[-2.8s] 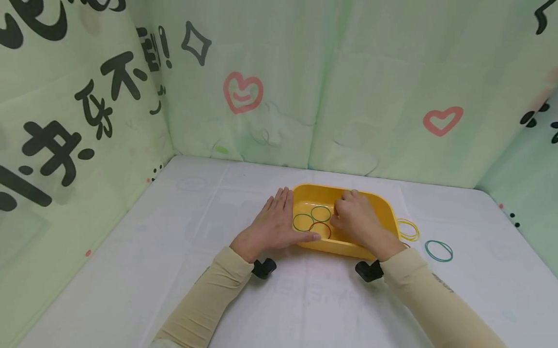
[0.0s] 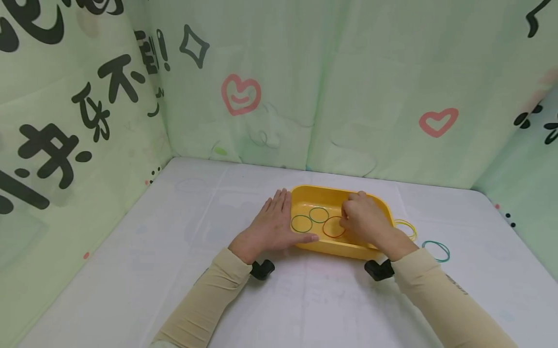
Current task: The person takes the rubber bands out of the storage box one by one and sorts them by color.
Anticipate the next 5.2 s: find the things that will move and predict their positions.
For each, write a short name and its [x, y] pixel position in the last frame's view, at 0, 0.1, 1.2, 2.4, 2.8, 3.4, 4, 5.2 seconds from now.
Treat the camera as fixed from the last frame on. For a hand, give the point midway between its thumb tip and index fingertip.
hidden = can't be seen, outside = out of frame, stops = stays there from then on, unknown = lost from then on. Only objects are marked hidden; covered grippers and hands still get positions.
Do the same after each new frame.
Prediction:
red rubber band: [334, 227] [338, 226] [363, 218] [392, 214] [404, 214] [411, 226] [407, 245] [406, 253]
right hand: [352, 220] [354, 219] [377, 212] [411, 208] [421, 210] [426, 221] [420, 238] [418, 245]

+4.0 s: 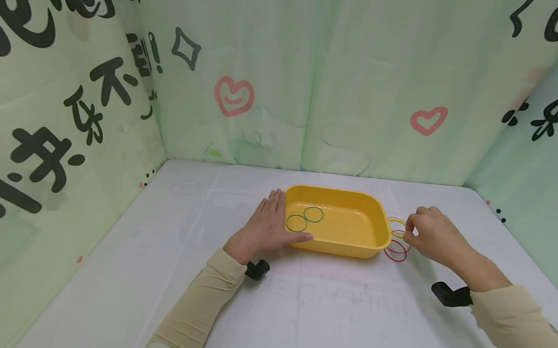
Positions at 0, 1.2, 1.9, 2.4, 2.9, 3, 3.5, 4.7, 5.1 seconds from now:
right hand: [412, 235] [410, 242] [411, 233] [399, 223] [378, 217] [375, 216] [361, 214] [337, 216] [331, 216]

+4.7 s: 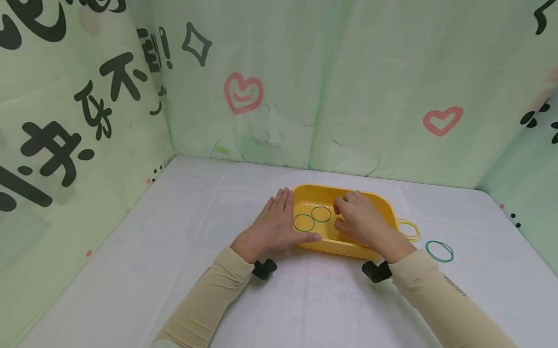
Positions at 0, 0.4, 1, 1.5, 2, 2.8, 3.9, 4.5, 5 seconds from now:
green rubber band: [321, 214] [321, 214] [321, 214] [324, 216] [326, 217] [339, 217] [367, 215] [381, 209] [392, 208]
right hand: [345, 217] [340, 217] [336, 220] [337, 221] [340, 221] [354, 216] [382, 210] [397, 206] [411, 205]

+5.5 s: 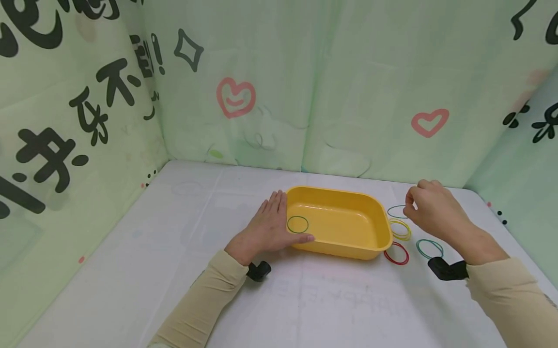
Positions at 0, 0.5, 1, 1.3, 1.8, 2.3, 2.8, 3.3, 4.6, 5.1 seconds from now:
green rubber band: [398, 212] [412, 222] [423, 234] [429, 236] [434, 235] [433, 239] hidden hidden [433, 239] [433, 239]
right hand: [413, 208] [425, 219] [436, 230] [442, 233] [446, 237] [438, 232] [422, 224] [406, 218] [363, 213] [349, 214]

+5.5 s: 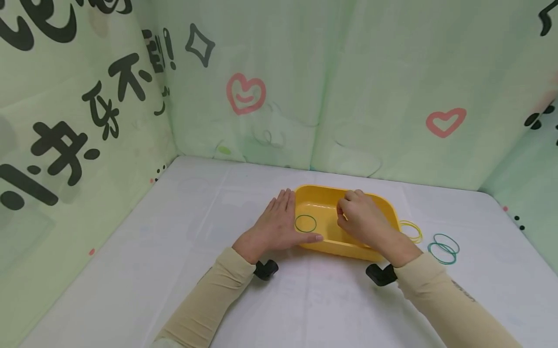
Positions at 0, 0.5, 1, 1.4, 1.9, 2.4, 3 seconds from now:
right hand: [347, 216] [334, 217] [324, 219] [321, 222] [319, 227] [323, 226] [332, 217]

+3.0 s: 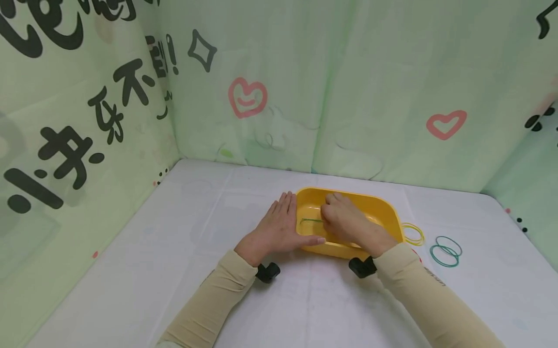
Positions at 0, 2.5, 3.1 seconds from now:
green rubber band: [312, 220] [384, 207] hidden
right hand: [333, 219] [394, 207] unknown

